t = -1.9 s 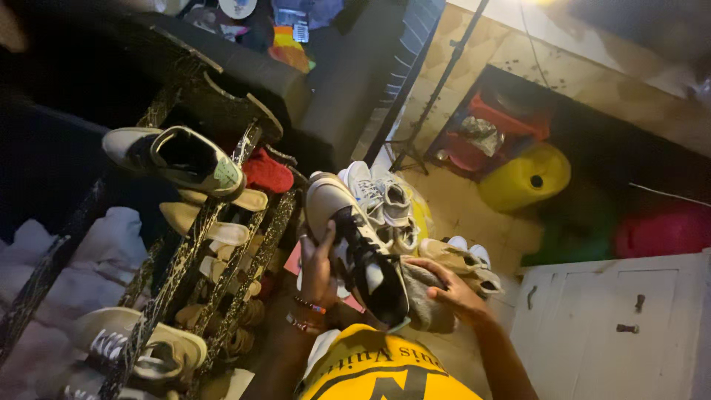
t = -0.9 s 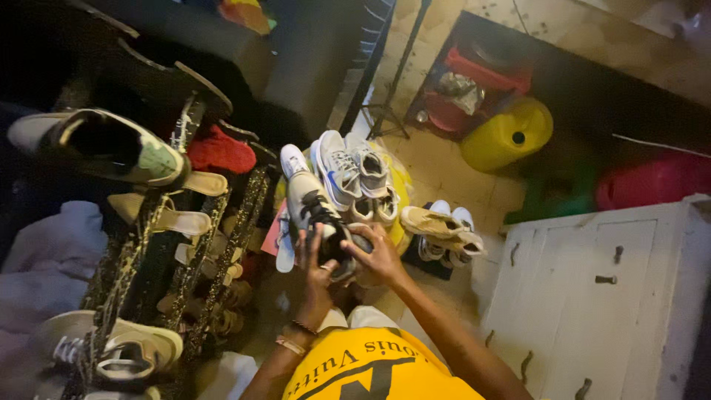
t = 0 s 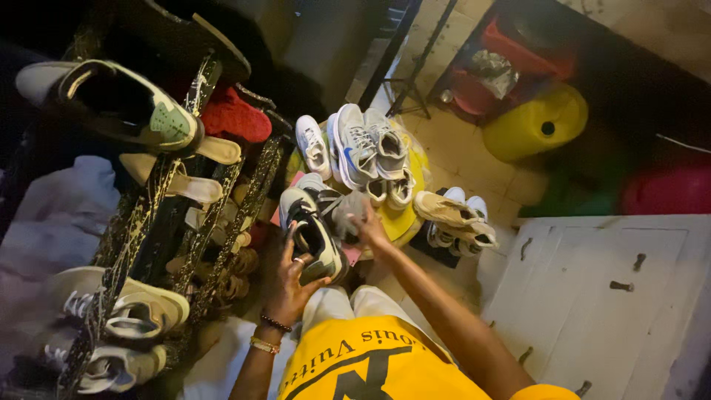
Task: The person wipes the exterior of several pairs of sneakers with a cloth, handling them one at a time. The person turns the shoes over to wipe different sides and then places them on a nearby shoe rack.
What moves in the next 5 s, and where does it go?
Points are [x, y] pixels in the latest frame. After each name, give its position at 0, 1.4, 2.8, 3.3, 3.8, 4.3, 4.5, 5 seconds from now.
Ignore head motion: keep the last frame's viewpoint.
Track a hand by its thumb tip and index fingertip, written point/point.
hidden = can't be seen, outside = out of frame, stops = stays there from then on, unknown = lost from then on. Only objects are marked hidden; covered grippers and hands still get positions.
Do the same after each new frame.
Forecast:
black and cream sneaker with green heel: [311, 234] [331, 227] [299, 216] [154, 218] [71, 179] [70, 182] [76, 177] [69, 180]
black and cream sneaker with green heel: [111, 103] [111, 103] [111, 103] [111, 103] [111, 103] [94, 116] [104, 111] [126, 117]
gray cloth: [349, 214] hidden hidden hidden hidden hidden [321, 226] [321, 226]
left hand: [330, 280]/[318, 255] [333, 243]/[327, 230] [281, 218]/[296, 202] [104, 252]/[107, 206] [20, 203]/[12, 159] [118, 225]/[74, 187] [157, 228]/[80, 188] [136, 193]/outside
right hand: [347, 215]/[359, 197] [359, 251]/[336, 209] [312, 258]/[314, 238] [181, 283]/[174, 259] [85, 238]/[77, 219] [127, 170]/[90, 124] [122, 176]/[115, 78] [130, 167]/[139, 94]

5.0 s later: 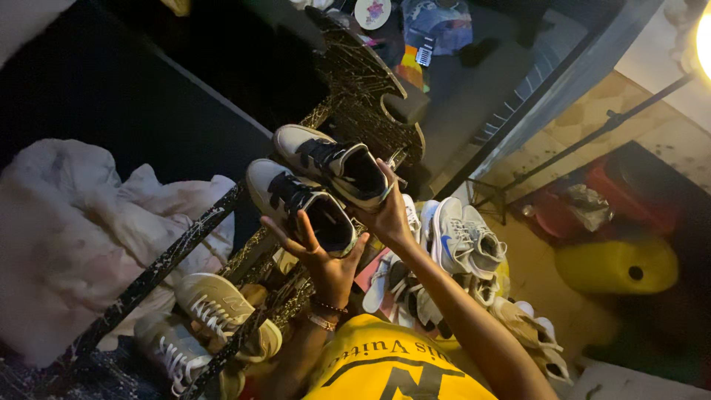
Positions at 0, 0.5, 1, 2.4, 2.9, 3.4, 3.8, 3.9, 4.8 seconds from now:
black and cream sneaker with green heel: [301, 207] [328, 171] [332, 169] [348, 156] stops
black and cream sneaker with green heel: [334, 164] [360, 137] [362, 130] [377, 121] stops
gray cloth: [438, 294] [438, 294] [438, 294] [438, 294] [438, 294] [451, 277] [475, 291] [479, 298] [544, 324]
left hand: [369, 237]/[299, 212] [385, 202]/[331, 168] [393, 194]/[334, 163] [400, 247]/[345, 208] [397, 246]/[375, 209] [437, 315]/[413, 276] [465, 335]/[444, 288] [469, 331]/[453, 284] [485, 289]/[483, 282]
right hand: [348, 209]/[382, 160] [370, 179]/[402, 138] [379, 177]/[408, 130] [444, 237]/[447, 219] [449, 323]/[446, 297] [442, 306]/[434, 288] [474, 299]/[477, 294] [485, 309]/[488, 303] [544, 315]/[540, 310]

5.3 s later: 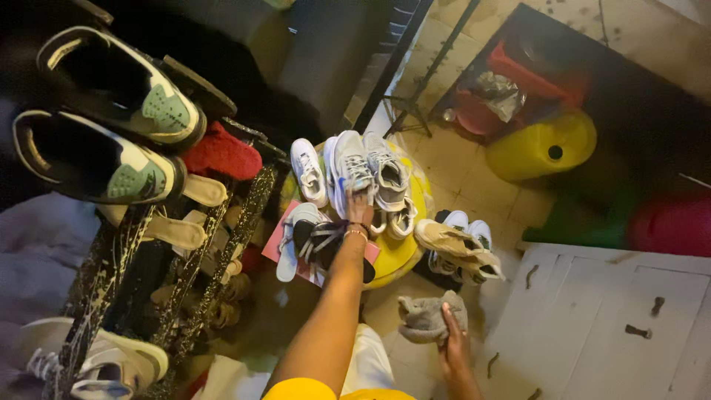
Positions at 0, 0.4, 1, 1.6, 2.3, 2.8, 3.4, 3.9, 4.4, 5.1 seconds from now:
gray cloth: [430, 317] [415, 295] [396, 259] [392, 265] [365, 255] hidden hidden hidden hidden hidden
white mesh running shoe with blue swoosh: [350, 172] [343, 185] [363, 219] [351, 223] [323, 208] [320, 224] [318, 221] [325, 227] [327, 225] [338, 240]
left hand: [369, 204]/[367, 195] [344, 224]/[348, 220] [346, 322]/[344, 297] [318, 289]/[309, 285] [300, 259]/[291, 239] [292, 270]/[280, 241] [282, 278]/[275, 258] [292, 285]/[286, 266] [298, 281]/[287, 247] [305, 296]/[303, 269]
right hand: [450, 309]/[444, 302] [424, 287]/[425, 274] [383, 268]/[398, 241] [381, 274]/[393, 243] [361, 268]/[376, 234] [348, 242]/[351, 222] [374, 265]/[369, 265] [335, 287]/[349, 248] [350, 279]/[352, 245] [356, 284]/[364, 243]

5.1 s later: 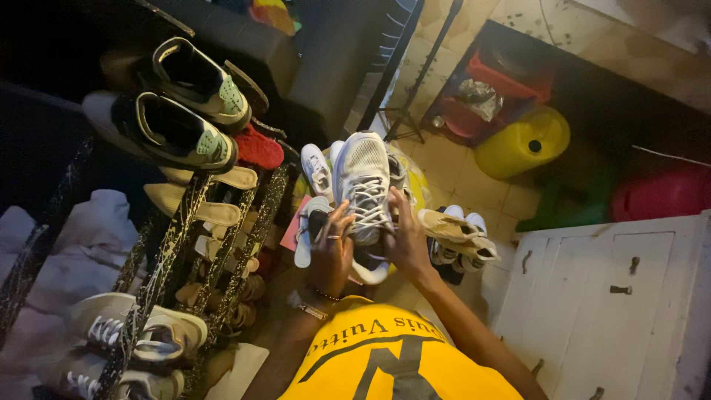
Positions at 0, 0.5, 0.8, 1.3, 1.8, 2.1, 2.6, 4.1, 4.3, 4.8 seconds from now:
white mesh running shoe with blue swoosh: [364, 204] [367, 201] [371, 204] [380, 198] [383, 202] [380, 197] [381, 200] [371, 217] stops
left hand: [347, 237]/[346, 210] [352, 231]/[354, 195] [360, 235]/[355, 200] [370, 232]/[362, 225] [373, 233]/[359, 217] [368, 225]/[362, 204] [362, 219]/[359, 199] [357, 223]/[365, 201] [357, 225]/[367, 203] [365, 226]/[372, 208]
right hand: [386, 231]/[391, 193] [401, 233]/[394, 193] [407, 228]/[398, 193] [417, 227]/[411, 188] [411, 225]/[410, 193] [404, 229]/[405, 192] [386, 243]/[384, 223] [387, 245]/[385, 232] [387, 241]/[395, 235] [390, 238]/[398, 228]

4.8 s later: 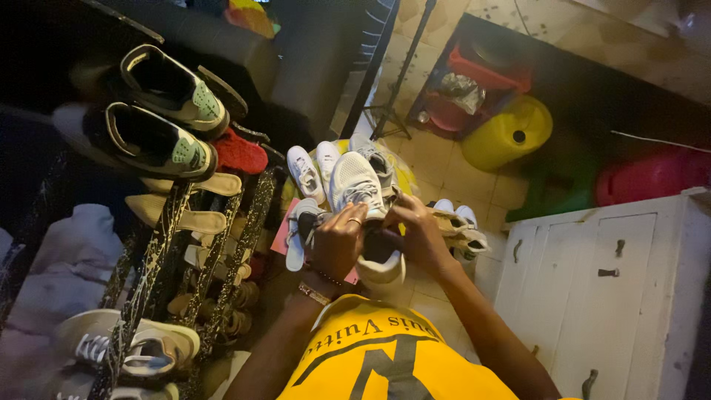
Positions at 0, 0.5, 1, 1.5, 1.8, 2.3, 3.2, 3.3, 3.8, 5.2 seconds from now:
white mesh running shoe with blue swoosh: [364, 217] [370, 202] [374, 203] [371, 204] [369, 201] [349, 198] [394, 215] [402, 215] [383, 220] [360, 217]
left hand: [355, 224]/[362, 205] [375, 234]/[370, 211] [373, 242]/[373, 235] [376, 233]/[376, 221] [355, 223]/[373, 192] [343, 211]/[343, 180] [325, 214]/[298, 168] [340, 222]/[303, 173] [327, 214]/[302, 192] [276, 214]/[272, 195]
right hand: [382, 235]/[389, 225] [393, 213]/[390, 177] [395, 211]/[399, 172] [400, 213]/[395, 174] [393, 222]/[396, 178] [362, 262]/[388, 201] [446, 240]/[452, 202] [450, 243]/[456, 203] [434, 239]/[451, 177] [433, 232]/[431, 186]

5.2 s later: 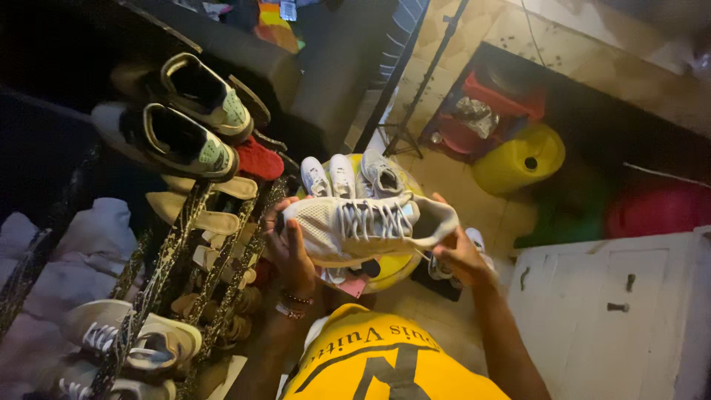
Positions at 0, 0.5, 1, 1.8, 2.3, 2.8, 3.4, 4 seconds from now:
white mesh running shoe with blue swoosh: [369, 228] [373, 220] [365, 206] [356, 208] [265, 222] [49, 232] [46, 234] [19, 245]
left hand: [290, 220]/[286, 201] [343, 223]/[320, 202] [385, 223]/[372, 211] [395, 235]/[390, 235] [279, 253]/[219, 227] [53, 242]/outside [94, 238]/[64, 222] [80, 244]/[43, 221]
right hand: [439, 247]/[439, 202] [407, 257]/[418, 210] [394, 248]/[420, 206] [385, 260]/[393, 213] [326, 269]/[330, 212] [139, 267]/[150, 209] [144, 271]/[150, 216] [146, 279]/[112, 253]

